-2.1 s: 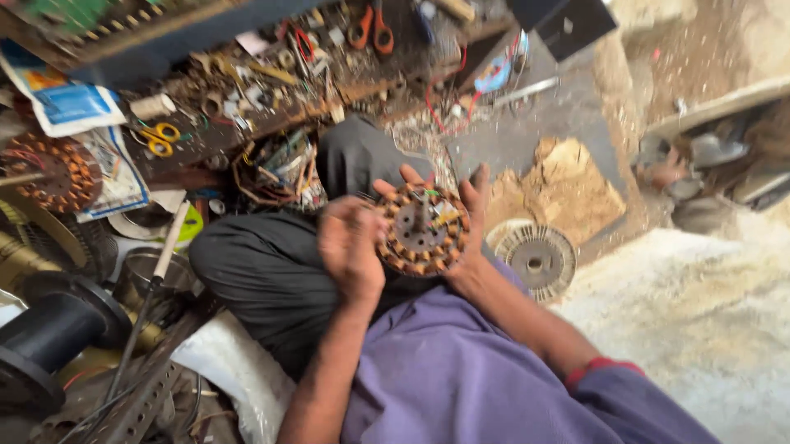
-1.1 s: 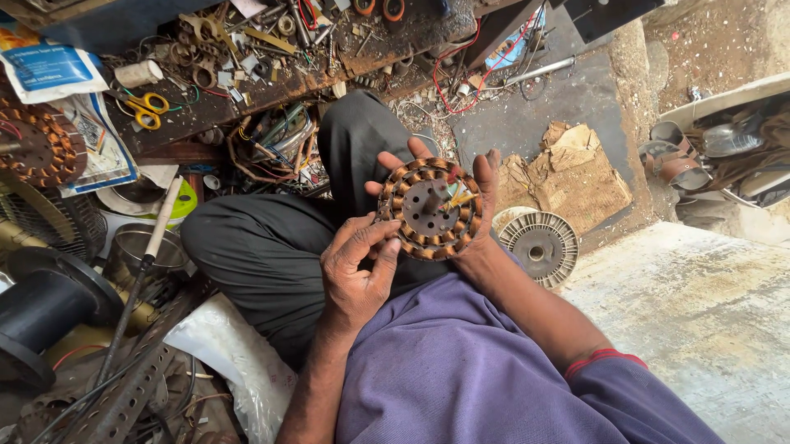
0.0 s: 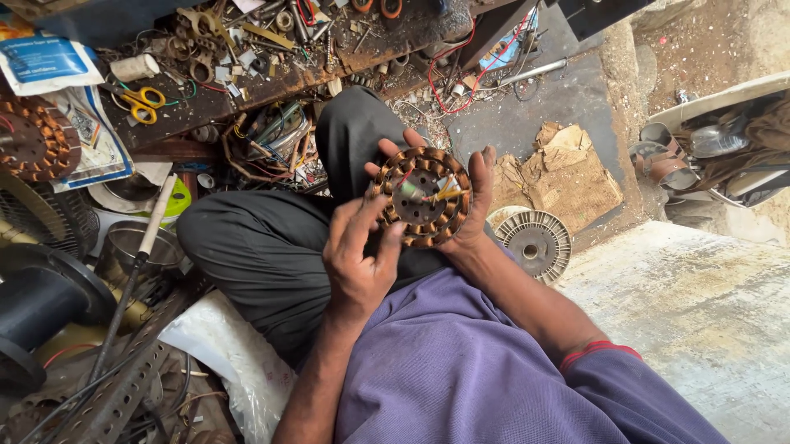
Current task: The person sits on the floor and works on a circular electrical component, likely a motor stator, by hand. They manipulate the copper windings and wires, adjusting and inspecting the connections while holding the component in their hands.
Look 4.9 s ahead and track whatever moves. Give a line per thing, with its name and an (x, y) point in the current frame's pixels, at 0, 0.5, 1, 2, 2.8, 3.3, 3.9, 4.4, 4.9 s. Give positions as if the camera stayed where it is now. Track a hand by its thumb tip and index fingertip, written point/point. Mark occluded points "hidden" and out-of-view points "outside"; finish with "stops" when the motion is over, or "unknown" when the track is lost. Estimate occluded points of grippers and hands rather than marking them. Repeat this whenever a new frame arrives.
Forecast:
copper-wound motor stator with shaft: (422, 197) (425, 199) (424, 179) (426, 183) (427, 182) (433, 186) (438, 210) (427, 214) (427, 181)
small flat metal blade: hidden hidden (366, 214) hidden (376, 219) (348, 222) (331, 231) (328, 234) (341, 237)
left hand: (402, 225)/(385, 197) (445, 223)/(433, 195) (380, 228)/(376, 214) (341, 235)/(332, 226) (396, 217)/(387, 211) (345, 221)/(333, 210) (330, 231)/(319, 224) (332, 232)/(321, 223) (348, 235)/(341, 228)
right hand: (485, 152)/(407, 133) (492, 149)/(393, 144) (489, 143)/(411, 126) (486, 146)/(410, 128) (486, 141)/(407, 134) (489, 140)/(406, 137) (485, 153)/(399, 158) (486, 167)/(394, 166) (483, 139)/(403, 133)

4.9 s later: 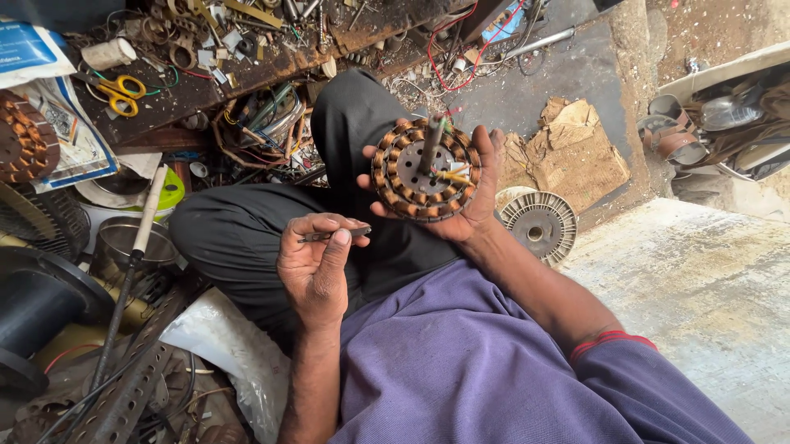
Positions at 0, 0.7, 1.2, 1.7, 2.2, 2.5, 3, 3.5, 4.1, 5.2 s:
copper-wound motor stator with shaft: (426, 170) (423, 171) (422, 172) (411, 185) (411, 182) (420, 172) (417, 184) (430, 180) (434, 175) (414, 165)
small flat metal blade: (336, 234) (352, 210) (330, 227) hidden hidden hidden hidden hidden hidden hidden
left hand: (343, 232)/(335, 225) (332, 234)/(345, 215) (295, 218)/(311, 200) (406, 184)/(392, 157) (337, 173)/(339, 169) (327, 168)/(323, 150) (406, 150)/(402, 152) (423, 136)/(430, 150) (444, 192)/(436, 166) (416, 154)/(414, 138)
right hand: (485, 122)/(398, 118) (484, 124)/(398, 120) (485, 123)/(398, 117) (470, 140)/(394, 131) (474, 133)/(392, 128) (480, 126)/(396, 126) (470, 130)/(401, 138) (476, 124)/(421, 133) (494, 137)/(459, 109) (447, 147)/(434, 141)

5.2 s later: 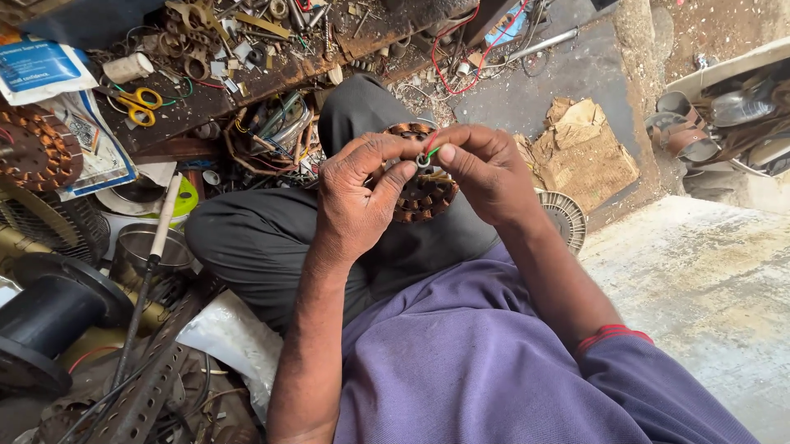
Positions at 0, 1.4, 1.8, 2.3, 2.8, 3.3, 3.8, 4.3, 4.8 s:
left hand: (415, 162)/(413, 146) (430, 164)/(426, 153) (430, 161)/(426, 147) (424, 161)/(410, 146) (435, 174)/(427, 154) (438, 174)/(424, 154) (404, 200)/(394, 188) (393, 212)/(398, 202) (264, 227)/(328, 199)
right hand: (446, 154)/(433, 149) (437, 182)/(445, 178) (435, 182)/(445, 158) (443, 161)/(444, 138) (418, 190)/(424, 166) (411, 197)/(417, 165) (450, 192)/(439, 172) (444, 223)/(436, 188) (443, 224)/(434, 190)

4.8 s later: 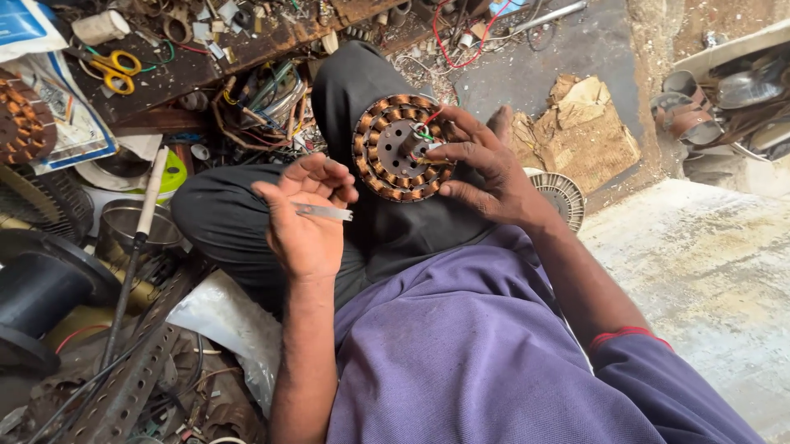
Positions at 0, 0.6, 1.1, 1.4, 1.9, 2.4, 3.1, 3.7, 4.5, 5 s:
copper-wound motor stator with shaft: (404, 148) (411, 145) (410, 142) (410, 140) (411, 140) (413, 141) (412, 141) (410, 140) (408, 133) (401, 132)
small flat metal blade: (323, 212) hidden hidden hidden hidden (346, 213) (374, 188) (359, 196) (331, 135) (313, 96)
left hand: (257, 190)/(323, 163) (355, 202)/(351, 192) (360, 219)/(360, 200) (359, 239)/(363, 233) (366, 239)/(367, 247) (341, 216)/(330, 212) (377, 204)/(371, 196) (359, 211)/(354, 204) (383, 187)/(364, 146) (363, 135)/(347, 92)
right hand: (441, 191)/(432, 155) (418, 210)/(424, 123) (414, 208)/(419, 130) (416, 205)/(421, 129) (418, 205)/(421, 130) (415, 205)/(420, 131) (415, 206)/(422, 132) (414, 205)/(422, 131) (403, 193)/(420, 123) (400, 197)/(417, 127)

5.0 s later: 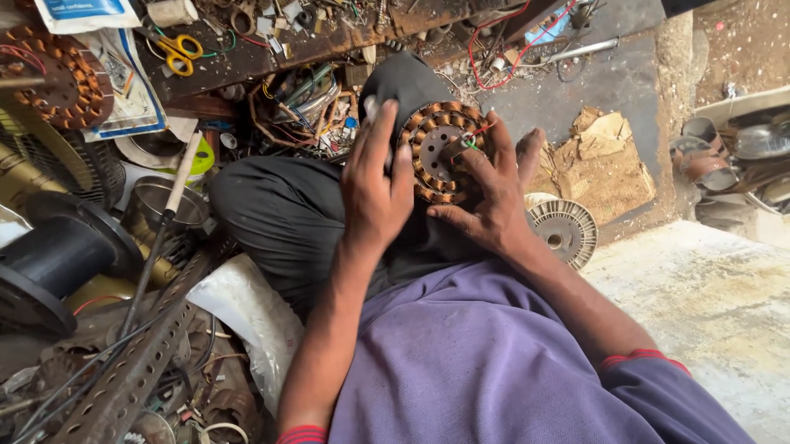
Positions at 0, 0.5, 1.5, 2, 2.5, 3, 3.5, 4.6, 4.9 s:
copper-wound motor stator with shaft: (446, 152) (451, 160) (466, 171) (469, 150) (468, 161) (479, 163) (472, 163) (468, 158) (463, 163)
small flat metal blade: (370, 109) (415, 112) (436, 136) (447, 111) (473, 162) hidden hidden hidden hidden
left hand: (411, 150)/(404, 109) (422, 149)/(432, 110) (454, 175)/(455, 136) (472, 154)/(471, 116) (469, 176)/(468, 159) (470, 176)/(470, 159) (449, 171)/(464, 159) (438, 163)/(454, 160) (428, 166)/(438, 160)
right hand: (434, 214)/(459, 149) (468, 148)/(476, 107) (473, 195)/(471, 156) (471, 169)/(483, 128) (467, 178)/(472, 136) (464, 175)/(470, 143) (467, 184)/(477, 147) (466, 179)/(466, 147) (464, 185)/(465, 150)

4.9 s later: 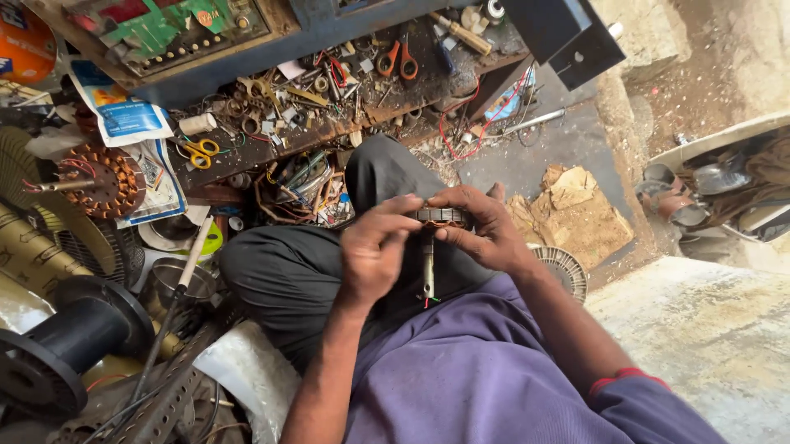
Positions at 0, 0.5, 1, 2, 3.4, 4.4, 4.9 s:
copper-wound motor stator with shaft: (433, 217) (432, 221) (441, 217) (441, 218) (442, 222) (428, 232) (421, 224)
small flat metal blade: hidden (394, 195) (404, 199) (449, 229) hidden (405, 204) (396, 195)
left hand: (402, 223)/(409, 218) (423, 227)/(415, 200) (429, 228)/(423, 201) (446, 242)/(454, 225) (434, 238)/(433, 231) (425, 241)/(419, 214) (432, 242)/(417, 207)

